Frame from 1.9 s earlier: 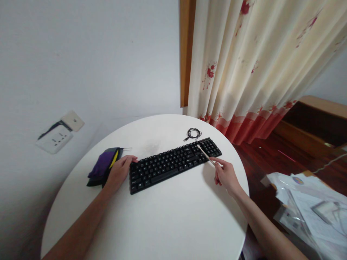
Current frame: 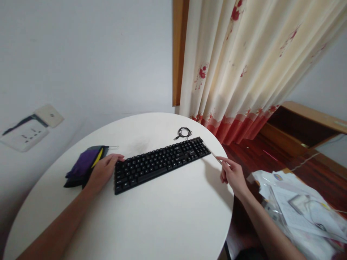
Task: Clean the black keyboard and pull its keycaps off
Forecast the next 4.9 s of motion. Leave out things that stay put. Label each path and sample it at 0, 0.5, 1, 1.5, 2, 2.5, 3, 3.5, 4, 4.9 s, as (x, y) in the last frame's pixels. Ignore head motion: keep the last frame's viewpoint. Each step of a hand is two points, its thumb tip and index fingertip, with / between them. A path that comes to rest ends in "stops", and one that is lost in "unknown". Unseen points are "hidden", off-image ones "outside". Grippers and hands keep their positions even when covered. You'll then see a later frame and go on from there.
light-colored toothbrush: (215, 157) (207, 151) (218, 155) (209, 150) (224, 157) (216, 154) (217, 133) (196, 124) (196, 127) (195, 129)
left hand: (118, 157)/(123, 161) (118, 156)/(122, 161) (118, 156)/(123, 160) (118, 157)/(123, 160) (119, 156)/(123, 159) (118, 156)/(122, 160) (118, 156)/(122, 160) (118, 156)/(122, 162) (118, 156)/(123, 161) (93, 163)/(87, 164)
right hand: (222, 161)/(217, 159) (214, 155)/(210, 154) (229, 163)/(223, 160) (216, 152)/(211, 151) (236, 166)/(230, 163) (221, 156)/(217, 154) (227, 139)/(222, 144) (202, 124)/(201, 126) (201, 131)/(202, 132) (177, 143)/(176, 144)

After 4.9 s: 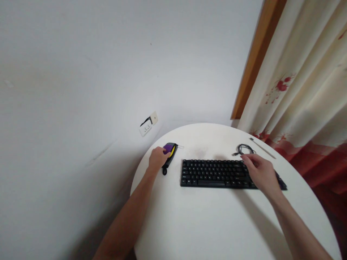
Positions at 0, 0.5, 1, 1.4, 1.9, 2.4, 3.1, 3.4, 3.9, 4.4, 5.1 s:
purple cleaning cloth: (168, 149) (167, 149) (190, 153) (211, 175) (214, 175) (205, 151) (184, 161) (182, 167) (188, 160) (185, 178) (184, 164)
left hand: (170, 152)/(166, 151) (167, 152)/(166, 155) (186, 150)/(188, 154) (210, 175)/(211, 174) (209, 175)/(212, 170) (182, 158)/(187, 158) (178, 159)/(183, 156) (178, 158)/(183, 157) (181, 158)/(185, 159) (179, 156)/(183, 158) (180, 155)/(183, 158)
right hand: (244, 157)/(241, 158) (232, 166)/(229, 168) (223, 168)/(220, 164) (218, 173)/(215, 176) (221, 171)/(215, 172) (209, 155)/(206, 156) (186, 162)/(183, 162) (186, 170)/(181, 170) (193, 162)/(188, 159) (188, 183)/(180, 179) (189, 167)/(181, 164)

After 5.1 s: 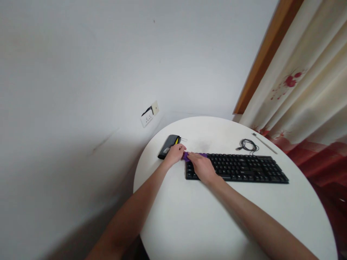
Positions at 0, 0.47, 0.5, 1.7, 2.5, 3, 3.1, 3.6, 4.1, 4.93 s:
purple cleaning cloth: (188, 157) (190, 178) (191, 176) (194, 175) (197, 171) (211, 171) (212, 164) (189, 190) (207, 161) (215, 154)
left hand: (183, 147)/(186, 151) (186, 148)/(189, 151) (186, 148)/(189, 151) (195, 159)/(194, 158) (195, 154)/(195, 157) (196, 155)/(195, 159) (195, 155)/(194, 159) (194, 154)/(194, 158) (191, 152)/(192, 156) (191, 153)/(192, 156)
right hand: (193, 160)/(185, 157) (197, 177)/(185, 175) (197, 174)/(186, 172) (199, 182)/(187, 176) (202, 177)/(192, 172) (214, 168)/(207, 159) (216, 166)/(209, 157) (195, 189)/(184, 185) (212, 164)/(203, 158) (219, 157)/(213, 150)

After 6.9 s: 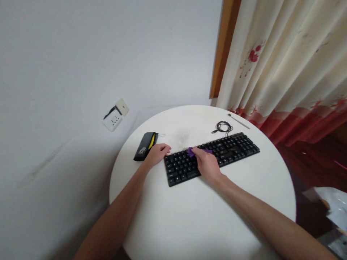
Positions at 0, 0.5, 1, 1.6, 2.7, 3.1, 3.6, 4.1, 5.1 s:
purple cleaning cloth: (193, 152) (179, 165) (189, 157) (202, 141) (198, 149) (170, 186) (201, 148) (174, 176) (197, 170)
right hand: (199, 155)/(190, 150) (187, 161)/(179, 157) (193, 163)/(183, 158) (207, 143)/(201, 138) (203, 153)/(195, 147) (175, 190)/(162, 191) (207, 149)/(201, 146) (182, 174)/(172, 173) (194, 159)/(191, 160)

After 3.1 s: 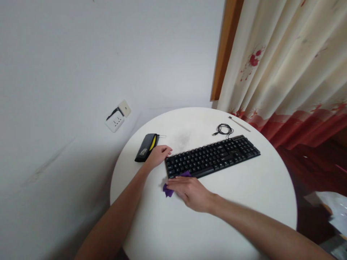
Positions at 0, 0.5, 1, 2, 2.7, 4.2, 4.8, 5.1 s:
purple cleaning cloth: (171, 188) (201, 150) (175, 178) (197, 172) (185, 167) (223, 135) (209, 142) (220, 139)
right hand: (175, 192)/(163, 192) (207, 151)/(201, 148) (182, 176)/(173, 174) (194, 160)/(191, 162) (187, 171)/(183, 173) (224, 136)/(220, 135) (214, 141)/(208, 141) (223, 139)/(218, 140)

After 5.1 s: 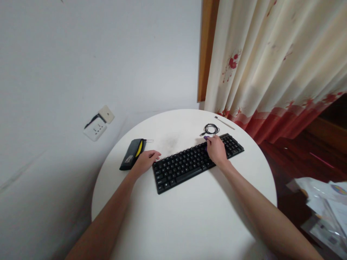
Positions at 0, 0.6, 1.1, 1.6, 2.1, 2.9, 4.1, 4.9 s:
purple cleaning cloth: (207, 139) (208, 142) (187, 152) (216, 146) (190, 174) (193, 169) (228, 134) (231, 140)
right hand: (209, 140)/(205, 140) (211, 136)/(205, 136) (188, 157)/(184, 157) (215, 138)/(212, 140) (185, 168)/(184, 171) (189, 166)/(190, 168) (230, 130)/(227, 131) (231, 136)/(229, 139)

